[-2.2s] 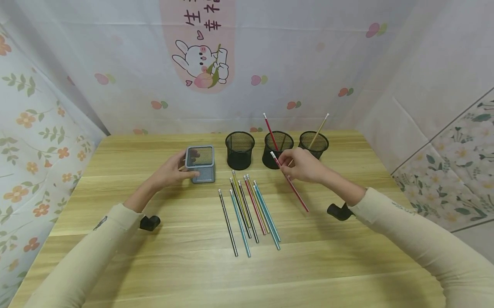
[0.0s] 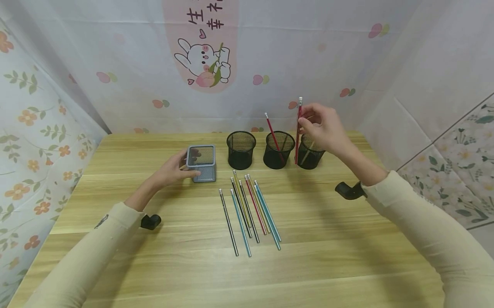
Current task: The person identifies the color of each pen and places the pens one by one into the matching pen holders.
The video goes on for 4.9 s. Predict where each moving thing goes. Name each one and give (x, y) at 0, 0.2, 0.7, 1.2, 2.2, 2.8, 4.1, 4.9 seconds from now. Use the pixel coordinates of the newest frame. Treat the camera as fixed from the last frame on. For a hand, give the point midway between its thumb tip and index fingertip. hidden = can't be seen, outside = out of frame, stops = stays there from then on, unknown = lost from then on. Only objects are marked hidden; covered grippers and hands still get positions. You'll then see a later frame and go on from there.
red pencil: (298, 131) (298, 125) (298, 117) (289, 126) (282, 137) (280, 140) (273, 138) (273, 138)
right hand: (302, 118) (303, 112) (304, 104) (295, 112) (284, 130) (283, 134) (285, 139) (277, 158)

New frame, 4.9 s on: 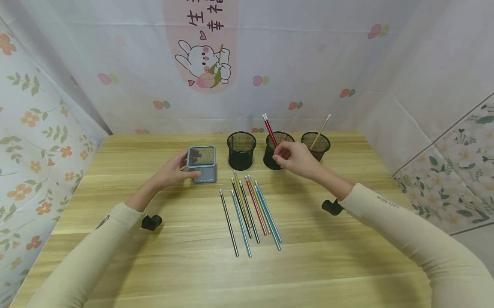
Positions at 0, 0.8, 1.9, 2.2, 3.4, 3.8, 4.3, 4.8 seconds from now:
blue pencil: (269, 212) (269, 212) (273, 209) (276, 209) (289, 194) (287, 185) (283, 164) (278, 149)
right hand: (277, 158) (267, 182) (264, 191) (267, 192) (278, 174) (279, 165) (282, 145) (283, 131)

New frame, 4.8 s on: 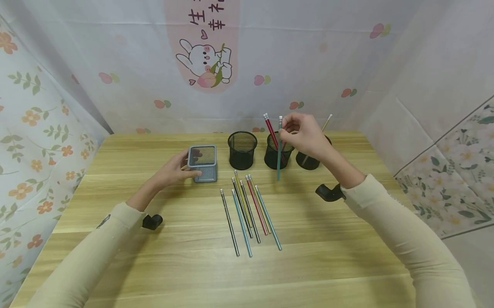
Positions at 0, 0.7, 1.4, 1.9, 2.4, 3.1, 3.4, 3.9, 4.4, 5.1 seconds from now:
blue pencil: (279, 149) (274, 138) (266, 119) (254, 129) (249, 143) (234, 144) stops
right hand: (284, 131) (281, 121) (274, 107) (262, 116) (254, 134) (255, 143) (260, 148) (262, 162) (265, 182) (268, 197)

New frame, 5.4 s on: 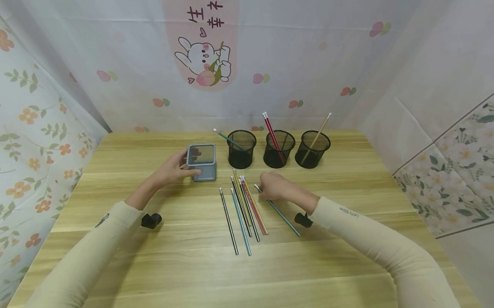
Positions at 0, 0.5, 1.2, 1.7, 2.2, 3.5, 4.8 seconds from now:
blue pencil: (277, 210) (280, 210) (287, 208) (288, 203) (288, 195) (277, 167) (260, 120)
right hand: (268, 196) (270, 196) (276, 193) (278, 188) (280, 179) (274, 153) (263, 107)

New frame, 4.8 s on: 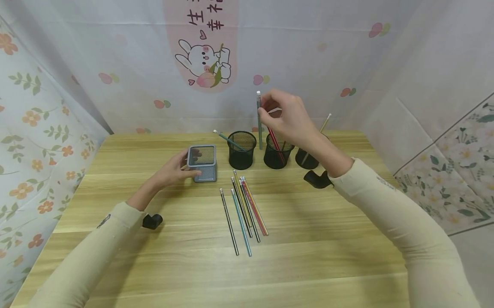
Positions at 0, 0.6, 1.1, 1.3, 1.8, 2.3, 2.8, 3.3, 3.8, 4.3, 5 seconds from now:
blue pencil: (259, 121) (249, 128) (243, 142) (242, 145) (240, 149) (233, 146) stops
right hand: (263, 108) (251, 117) (244, 135) (242, 139) (241, 143) (252, 146) (265, 158) (272, 176) (275, 190) (274, 192) (260, 192)

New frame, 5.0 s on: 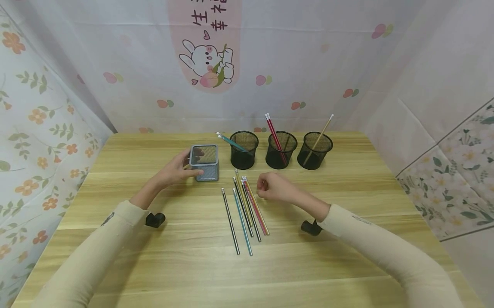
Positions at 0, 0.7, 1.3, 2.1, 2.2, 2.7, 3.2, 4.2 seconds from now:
yellow pencil: (258, 206) (258, 206) (260, 206) (274, 206) (276, 205) (286, 199) (295, 188) (316, 134)
right hand: (262, 192) (256, 194) (255, 196) (270, 196) (272, 195) (281, 188) (293, 174) (322, 125)

